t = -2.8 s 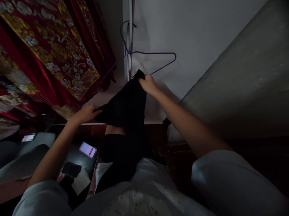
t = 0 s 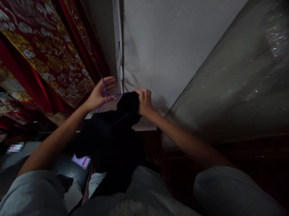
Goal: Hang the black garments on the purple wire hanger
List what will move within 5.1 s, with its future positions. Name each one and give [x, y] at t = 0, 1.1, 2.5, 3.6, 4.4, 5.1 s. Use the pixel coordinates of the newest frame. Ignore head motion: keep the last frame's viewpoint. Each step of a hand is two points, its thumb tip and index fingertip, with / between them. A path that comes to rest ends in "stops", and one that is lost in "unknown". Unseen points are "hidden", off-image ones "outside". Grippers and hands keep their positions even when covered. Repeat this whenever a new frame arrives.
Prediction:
black garment: [115, 132] [129, 110] [130, 110] [126, 111] [131, 135] [129, 123]
purple wire hanger: [111, 103] [127, 70] stops
left hand: [116, 100]/[115, 83] [126, 119]/[124, 119] [127, 126]/[123, 122] [93, 107]/[103, 111] [118, 107]/[126, 107] [98, 117]/[98, 118]
right hand: [132, 103]/[132, 92] [131, 103]/[127, 95] [129, 79]/[130, 85] [127, 116]/[128, 121] [126, 117]/[126, 118] [140, 93]/[148, 97]

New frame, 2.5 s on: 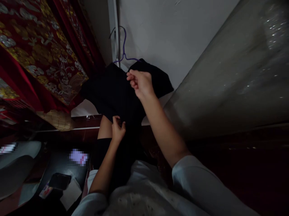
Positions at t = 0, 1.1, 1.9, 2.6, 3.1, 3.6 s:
black garment: [126, 105] [122, 106] [129, 131] [126, 119] [136, 125] [136, 121]
left hand: [124, 122]/[120, 118] [88, 103]/[99, 107] [114, 103]/[123, 102] [94, 113]/[93, 114] [118, 118]/[121, 110] [118, 123]/[116, 121]
right hand: [125, 72]/[126, 79] [124, 111]/[125, 117] [123, 113]/[123, 114] [137, 87]/[144, 92] [139, 93]/[139, 96] [150, 86]/[155, 90]

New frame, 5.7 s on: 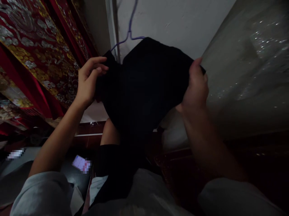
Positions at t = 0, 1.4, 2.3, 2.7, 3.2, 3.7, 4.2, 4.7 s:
black garment: [142, 96] [133, 113] [134, 112] [131, 111] [128, 111] [129, 111] [133, 109] [129, 108]
purple wire hanger: [130, 42] [120, 72] [119, 76] stops
left hand: [102, 62]/[106, 57] [120, 118]/[123, 114] [117, 124]/[117, 124] [121, 126]/[121, 127] [124, 128]/[124, 129] [124, 132]/[127, 129] [127, 131]/[129, 129] [127, 132]/[127, 131]
right hand: [196, 58]/[171, 60] [171, 70]/[156, 79] [166, 86]/[161, 84] [160, 111]/[169, 101] [129, 130]/[134, 139] [127, 135]/[133, 142] [130, 129]/[131, 132] [127, 129]/[129, 132]

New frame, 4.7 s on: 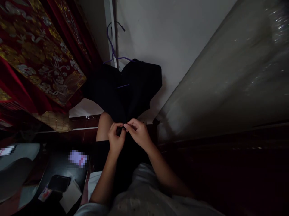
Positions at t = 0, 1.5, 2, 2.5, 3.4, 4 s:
black garment: [126, 102] [118, 103] [124, 113] [128, 145] [124, 124] [126, 117]
right hand: [124, 124]/[127, 127] [121, 102]/[125, 108] [118, 129]/[122, 126] [126, 124]/[124, 126] [138, 83]/[142, 86] [141, 84]/[144, 88]

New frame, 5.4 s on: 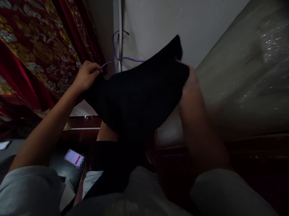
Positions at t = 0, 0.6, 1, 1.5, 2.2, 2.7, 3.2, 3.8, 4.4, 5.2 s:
black garment: [135, 105] [133, 102] [129, 93] [103, 130] [124, 100] [116, 112] [112, 113] [124, 109] [123, 107] [117, 108]
purple wire hanger: [118, 63] [119, 62] [94, 52] [93, 79] [124, 62] stops
left hand: [100, 70]/[101, 73] [103, 77]/[103, 77] [99, 72]/[102, 61] [116, 83]/[119, 83] [104, 114]/[103, 112] [107, 136]/[106, 134] [99, 134]/[97, 132] [123, 126]/[123, 125] [129, 127]/[130, 128] unknown

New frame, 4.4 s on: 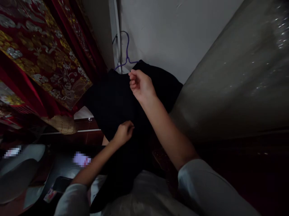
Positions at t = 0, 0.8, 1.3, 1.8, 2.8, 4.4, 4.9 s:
black garment: [126, 108] [120, 110] [132, 117] [126, 137] [128, 121] [141, 107] [138, 105]
right hand: [130, 68]/[130, 75] [126, 104]/[128, 109] [127, 130]/[127, 128] [127, 122]/[124, 124] [130, 83]/[127, 85] unknown

